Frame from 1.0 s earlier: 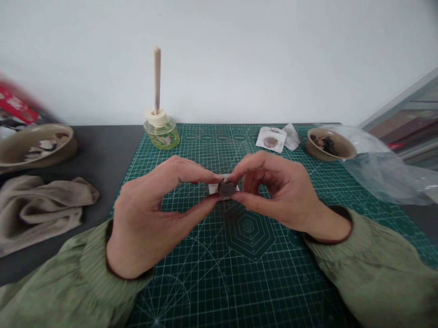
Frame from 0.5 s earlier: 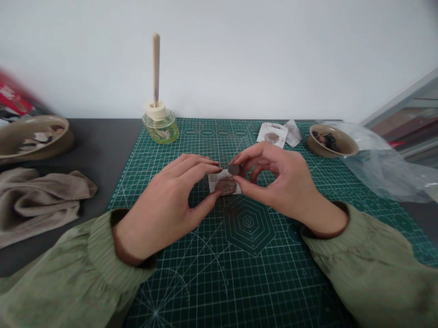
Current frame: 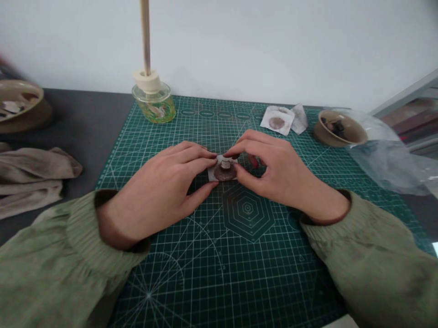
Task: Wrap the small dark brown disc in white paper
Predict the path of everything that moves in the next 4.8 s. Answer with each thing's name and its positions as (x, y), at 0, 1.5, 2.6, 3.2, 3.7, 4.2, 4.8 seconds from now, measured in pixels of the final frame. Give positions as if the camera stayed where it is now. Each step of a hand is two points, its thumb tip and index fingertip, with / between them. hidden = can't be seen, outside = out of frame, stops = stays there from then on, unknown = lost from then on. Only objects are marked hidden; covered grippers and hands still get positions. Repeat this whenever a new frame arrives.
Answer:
right hand: (234, 166)/(226, 162) (226, 165)/(218, 170) (227, 169)/(223, 170) (232, 168)/(229, 173) (232, 168)/(225, 172) stops

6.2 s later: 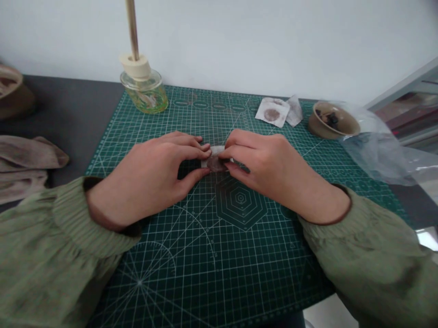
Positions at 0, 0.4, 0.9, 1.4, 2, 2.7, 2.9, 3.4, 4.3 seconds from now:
small dark brown disc: (222, 160) (222, 160) (226, 160) (220, 142) (218, 155) (220, 156) (219, 157) (215, 159) (243, 133)
left hand: (206, 167)/(209, 160) (206, 166)/(209, 159) (203, 166)/(208, 157) (212, 162)/(215, 136) (213, 159)/(212, 152) (205, 165)/(212, 156) (205, 166)/(214, 157) (206, 164)/(213, 159) (205, 158)/(209, 153)
right hand: (224, 154)/(217, 160) (221, 157)/(215, 162) (223, 157)/(220, 163) (215, 152)/(217, 141) (218, 178)/(220, 149) (222, 157)/(217, 156) (225, 156)/(213, 159) (225, 159)/(217, 162) (241, 135)/(232, 137)

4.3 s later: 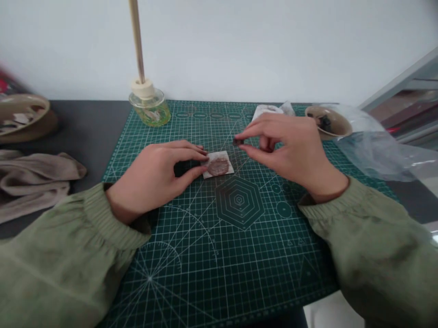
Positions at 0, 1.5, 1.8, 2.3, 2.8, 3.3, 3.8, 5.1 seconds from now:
small dark brown disc: (238, 142) (227, 143) (220, 157) (216, 160) (217, 163) (214, 165) (218, 168) (213, 168)
left hand: (206, 166)/(209, 161) (204, 165)/(211, 155) (210, 162)/(212, 151) (211, 164)/(211, 158) (211, 169)/(211, 162) (207, 168)/(218, 159) (209, 170)/(216, 167) (209, 170)/(211, 158)
right hand: (237, 144)/(229, 146) (221, 151)/(222, 141) (213, 173)/(220, 154) (235, 163)/(220, 149) (221, 166)/(219, 162) (217, 172)/(216, 161) (219, 173)/(218, 165) (216, 173)/(213, 160)

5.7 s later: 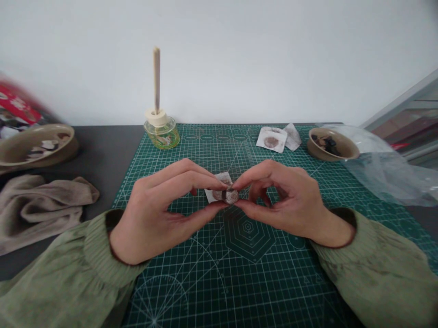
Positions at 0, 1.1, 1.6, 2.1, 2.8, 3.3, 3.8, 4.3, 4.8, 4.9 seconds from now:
small dark brown disc: (231, 196) (224, 188) (228, 190) (228, 189) (222, 191) (224, 191) (230, 190) (230, 181) (230, 191) (230, 192)
left hand: (222, 197)/(224, 191) (220, 197)/(225, 190) (219, 201)/(226, 191) (220, 201)/(225, 189) (220, 201)/(224, 187) (218, 200)/(225, 189) (220, 200)/(225, 188) (225, 194)/(223, 170) (225, 196)/(224, 193) (225, 196)/(224, 193)
right hand: (232, 199)/(231, 193) (230, 187)/(217, 187) (231, 190)/(221, 189) (230, 189)/(221, 188) (229, 190)/(222, 190) (227, 190)/(219, 189) (229, 190)/(219, 189) (222, 189)/(229, 180) (223, 214)/(224, 188) (223, 214)/(224, 188)

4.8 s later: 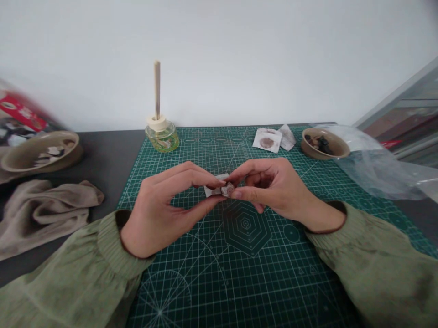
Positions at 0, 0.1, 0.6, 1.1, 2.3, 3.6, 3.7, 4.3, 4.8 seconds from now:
small dark brown disc: (227, 190) (227, 190) (234, 165) (240, 156) (227, 187) (223, 194) (224, 194) (227, 195) (227, 196)
white paper square with brown smudge: (218, 186) (218, 186) (220, 191) (227, 192) (216, 182) stops
left hand: (223, 194)/(222, 192) (223, 194)/(222, 191) (209, 186)/(202, 186) (210, 188)/(219, 197) (221, 192)/(223, 187) (216, 194)/(227, 191) (218, 194)/(227, 189) (222, 197)/(223, 193) (222, 196)/(226, 194)
right hand: (220, 210)/(221, 187) (221, 210)/(222, 187) (224, 173)/(230, 164) (230, 163)/(237, 155) (225, 198)/(229, 184) (225, 201)/(226, 187) (226, 200)/(225, 192) (227, 201)/(228, 194) (224, 204)/(231, 192)

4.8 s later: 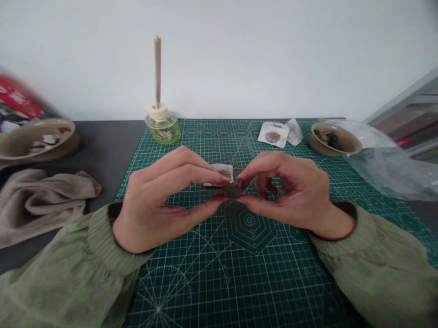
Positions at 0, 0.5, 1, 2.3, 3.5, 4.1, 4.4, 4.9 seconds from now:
small dark brown disc: (232, 190) (231, 189) (246, 170) (224, 182) (223, 183) (228, 178) (228, 178) (227, 188)
white paper square with brown smudge: (220, 174) (220, 174) (222, 180) (220, 182) stops
left hand: (226, 190)/(231, 188) (224, 191)/(228, 186) (215, 188)/(219, 177) (217, 191)/(224, 182) stops
right hand: (228, 199)/(236, 186) (230, 198)/(232, 188) (243, 174)/(244, 170) (225, 186)/(225, 183) (224, 186)/(224, 183) (226, 185)/(227, 184) (226, 184)/(227, 182) (225, 190)/(224, 189)

